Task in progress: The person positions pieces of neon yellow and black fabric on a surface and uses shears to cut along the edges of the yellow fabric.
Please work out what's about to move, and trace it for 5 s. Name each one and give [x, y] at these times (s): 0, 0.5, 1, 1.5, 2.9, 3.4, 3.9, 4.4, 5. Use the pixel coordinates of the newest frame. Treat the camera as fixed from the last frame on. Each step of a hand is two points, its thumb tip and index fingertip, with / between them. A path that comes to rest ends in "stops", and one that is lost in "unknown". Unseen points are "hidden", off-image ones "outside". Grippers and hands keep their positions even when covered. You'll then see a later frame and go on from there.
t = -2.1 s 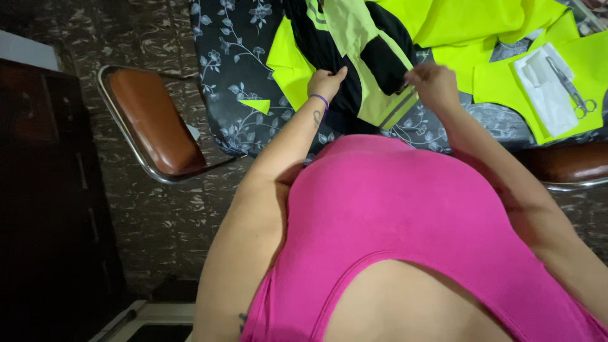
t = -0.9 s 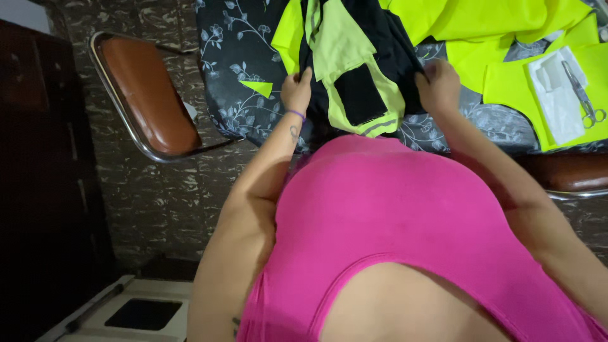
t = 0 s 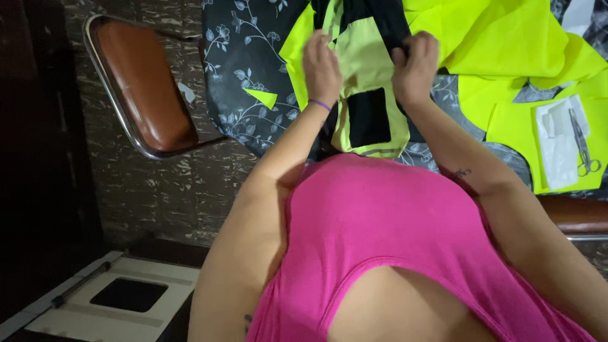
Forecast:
black and pale yellow garment: [366, 76] [364, 83] [367, 83] [364, 87] [368, 108] stops
semicircular neon yellow fabric piece: [589, 87] hidden hidden hidden hidden hidden [604, 82] [541, 125] [410, 111]
left hand: [330, 50]/[331, 36] [358, 71]/[357, 27] [351, 89]/[341, 26] [369, 109]/[373, 75] [401, 153]/[399, 117] [407, 156]/[402, 117] [401, 160]/[401, 121] [461, 154]/[441, 107] [373, 121]/[367, 117]
right hand: [397, 51]/[406, 45] [350, 71]/[360, 22] [382, 51]/[408, 6] [367, 108]/[376, 63] [556, 155]/[577, 144] [597, 112]/[603, 77] outside [570, 136]/[575, 135] [469, 118]/[451, 109]

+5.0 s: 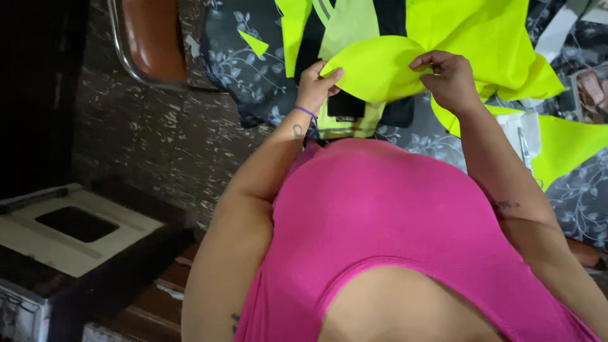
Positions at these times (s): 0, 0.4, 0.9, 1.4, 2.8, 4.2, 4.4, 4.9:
semicircular neon yellow fabric piece: [378, 68] [349, 22] [351, 26] [354, 25] [351, 18] [349, 21] [349, 18] [355, 15]
left hand: [343, 71]/[339, 68] [316, 42]/[306, 40] [313, 45]/[312, 45] [314, 39]/[311, 38] [306, 27]/[303, 33] [351, 21]/outside [351, 18]/outside [349, 22]/outside
right hand: [428, 81]/[413, 67] outside [382, 26]/[394, 14] [385, 34]/[401, 31] [317, 22]/outside [338, 14]/outside [338, 6]/outside [336, 10]/outside

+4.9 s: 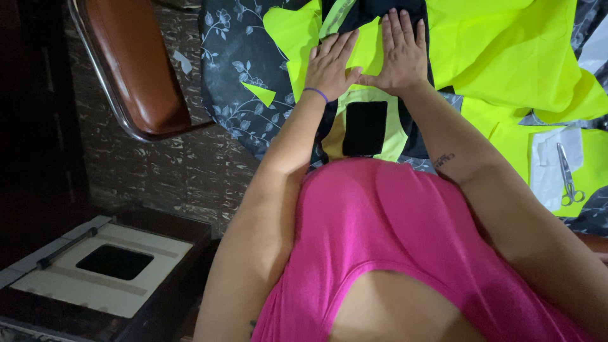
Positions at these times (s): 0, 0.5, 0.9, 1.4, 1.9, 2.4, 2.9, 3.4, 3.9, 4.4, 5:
semicircular neon yellow fabric piece: [367, 57] [370, 50] [374, 55] [362, 60] [355, 66] stops
metal shears: [567, 176] [567, 176] [567, 176] [567, 176] [567, 176] [559, 177] [556, 176] [552, 166] [555, 174] [575, 180] [485, 165]
left hand: [361, 68]/[357, 31] [360, 73]/[352, 10] [363, 76]/[350, 13] [384, 88]/[388, 57] [387, 122]/[393, 88] [385, 123]/[394, 94] [386, 125]/[397, 102] [383, 126]/[388, 102] [380, 125]/[388, 102] stops
right hand: [351, 77]/[385, 14] [367, 76]/[403, 18] [377, 94]/[413, 42] [375, 137]/[401, 91] [489, 166]/[514, 156] [538, 201]/[541, 186] [558, 207]/[561, 191] [551, 198]/[566, 182] [562, 200]/[564, 193] [537, 195]/[552, 195] [468, 182]/[474, 181]

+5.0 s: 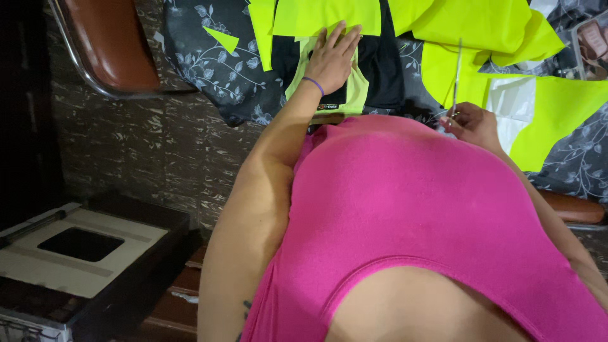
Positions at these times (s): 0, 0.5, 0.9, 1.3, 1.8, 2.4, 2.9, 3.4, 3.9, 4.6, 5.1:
semicircular neon yellow fabric piece: [326, 13] [326, 13] [326, 13] [326, 13] [326, 3] [323, 4] [327, 11] [330, 8] [328, 7] [325, 6] [322, 1]
metal shears: [455, 90] [426, 73] [422, 71] [421, 39] stops
left hand: [349, 60]/[360, 34] [351, 58]/[362, 36] [359, 19]/outside [359, 14]/outside [348, 14]/outside [357, 15]/outside [340, 7]/outside outside outside [360, 17]/outside [345, 5]/outside
right hand: [441, 120]/[447, 118] [418, 102]/[435, 99] [421, 106]/[439, 91] [395, 65]/[408, 56] [369, 23]/[378, 21] [356, 14]/[359, 17] [350, 20]/[352, 16] [356, 25]/[356, 23] [353, 28]/[354, 24] [340, 57]/[360, 20] [319, 27]/outside

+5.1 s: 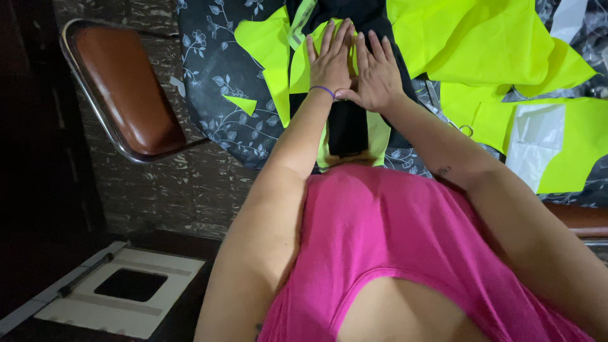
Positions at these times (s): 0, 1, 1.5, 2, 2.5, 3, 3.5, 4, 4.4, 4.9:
left hand: [354, 61]/[352, 24] [370, 72]/[351, 23] [370, 82]/[351, 25] [377, 83]/[351, 25] [370, 81]/[350, 27] [375, 89]/[350, 26] [353, 51]/[334, 27] [364, 69]/[364, 53] [351, 84]/[358, 72] [331, 60]/[333, 50]
right hand: [333, 98]/[355, 37] [349, 124]/[366, 60] [354, 116]/[365, 55] [376, 133]/[376, 76] [361, 113]/[368, 71] [377, 128]/[378, 89] [376, 104]/[387, 77] [377, 69]/[390, 69] [377, 72]/[384, 53] [364, 43]/[364, 40]

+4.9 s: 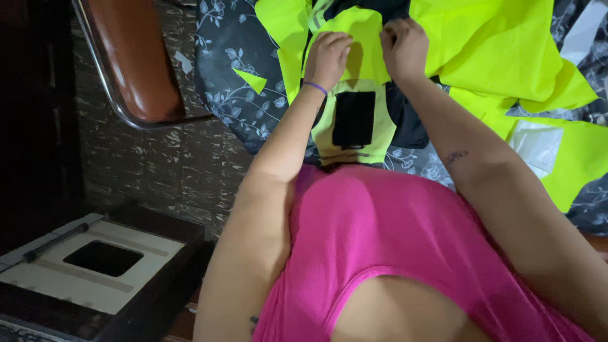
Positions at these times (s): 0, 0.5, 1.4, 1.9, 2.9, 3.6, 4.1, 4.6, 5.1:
left hand: [349, 47]/[352, 37] [353, 21]/[356, 9] [353, 14]/[358, 21] [349, 16]/[356, 16] [345, 22]/[357, 14] [344, 36]/[350, 24] [342, 40]/[349, 22] [331, 45]/[321, 28] [321, 65]/[311, 53]
right hand: [384, 34]/[384, 32] [384, 25]/[389, 23] [376, 24]/[378, 8] [371, 20]/[370, 5] [376, 19]/[367, 18] [372, 18]/[358, 16] [378, 25]/[373, 18] [356, 43]/[354, 24] [328, 80]/[339, 33]

